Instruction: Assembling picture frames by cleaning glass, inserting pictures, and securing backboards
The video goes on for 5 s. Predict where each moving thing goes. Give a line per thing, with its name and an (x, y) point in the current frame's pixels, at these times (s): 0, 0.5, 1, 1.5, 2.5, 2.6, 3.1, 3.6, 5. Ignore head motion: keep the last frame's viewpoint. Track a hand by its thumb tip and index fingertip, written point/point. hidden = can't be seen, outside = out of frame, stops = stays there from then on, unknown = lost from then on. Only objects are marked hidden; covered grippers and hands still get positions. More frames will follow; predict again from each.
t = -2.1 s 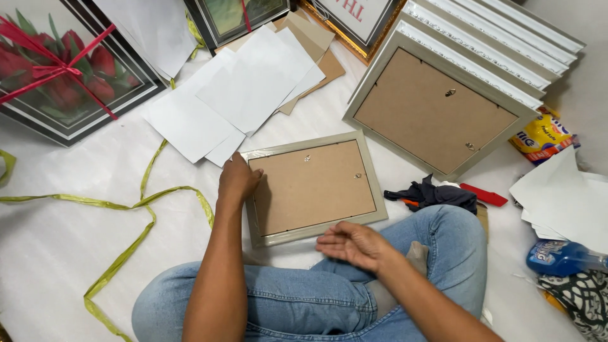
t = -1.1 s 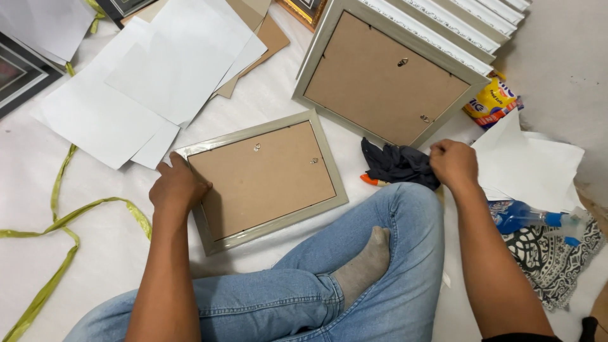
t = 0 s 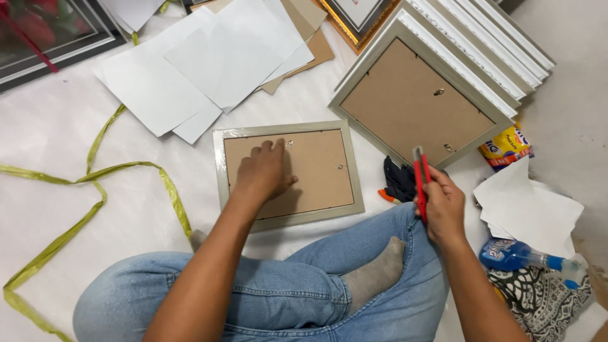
red utility knife: (422, 182) (356, 142) (354, 160) (362, 201) (368, 199) (366, 197) (244, 161) (238, 192) (303, 211)
left hand: (291, 180)/(277, 142) (277, 186)/(277, 164) (282, 189)/(277, 163) (282, 190)/(277, 162) (283, 187)/(275, 159) (280, 177)/(269, 149) (225, 134)/(206, 115) (231, 139)/(213, 119) (240, 182)/(215, 142)
right hand: (425, 185)/(424, 165) (356, 151)/(355, 136) (358, 171)/(358, 157) (370, 211)/(368, 200) (371, 210)/(370, 193) (369, 209)/(368, 191) (247, 176)/(242, 152) (243, 208)/(241, 192) (327, 208)/(306, 210)

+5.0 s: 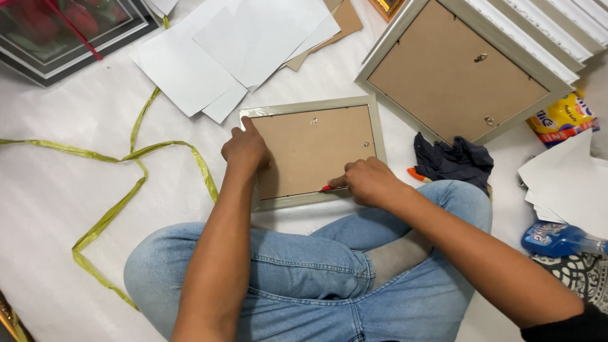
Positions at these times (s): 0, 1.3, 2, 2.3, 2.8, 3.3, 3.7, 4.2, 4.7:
red utility knife: (330, 188) (317, 110) (398, 140) (402, 146) stops
loose pile of white paper sheets: (568, 188) (568, 188) (568, 188) (568, 188) (568, 188) (600, 190) (592, 197) outside (586, 200)
left hand: (267, 161)/(242, 122) (291, 171)/(280, 134) (295, 171)/(283, 131) (299, 175)/(281, 130) (299, 175)/(281, 130) (298, 174)/(277, 129) (296, 175)/(274, 130) (288, 181)/(265, 133) (282, 183)/(260, 136)
right hand: (353, 185)/(332, 187) (332, 110)/(321, 108) (406, 152)/(400, 133) (435, 154)/(433, 138) (499, 183)/(513, 173) (515, 193)/(550, 187) (537, 195)/(543, 195) (544, 185)/(553, 191) (512, 180)/(518, 187)

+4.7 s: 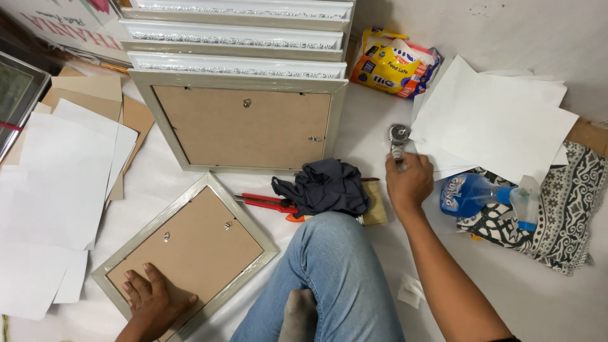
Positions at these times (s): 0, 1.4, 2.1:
silver wristwatch: (398, 140) (384, 167) (384, 167)
left hand: (197, 295)/(150, 267) (199, 297)/(150, 270) (153, 322)/(115, 299)
right hand: (391, 158)/(401, 159) (309, 214)/(313, 201) (269, 250)/(265, 226)

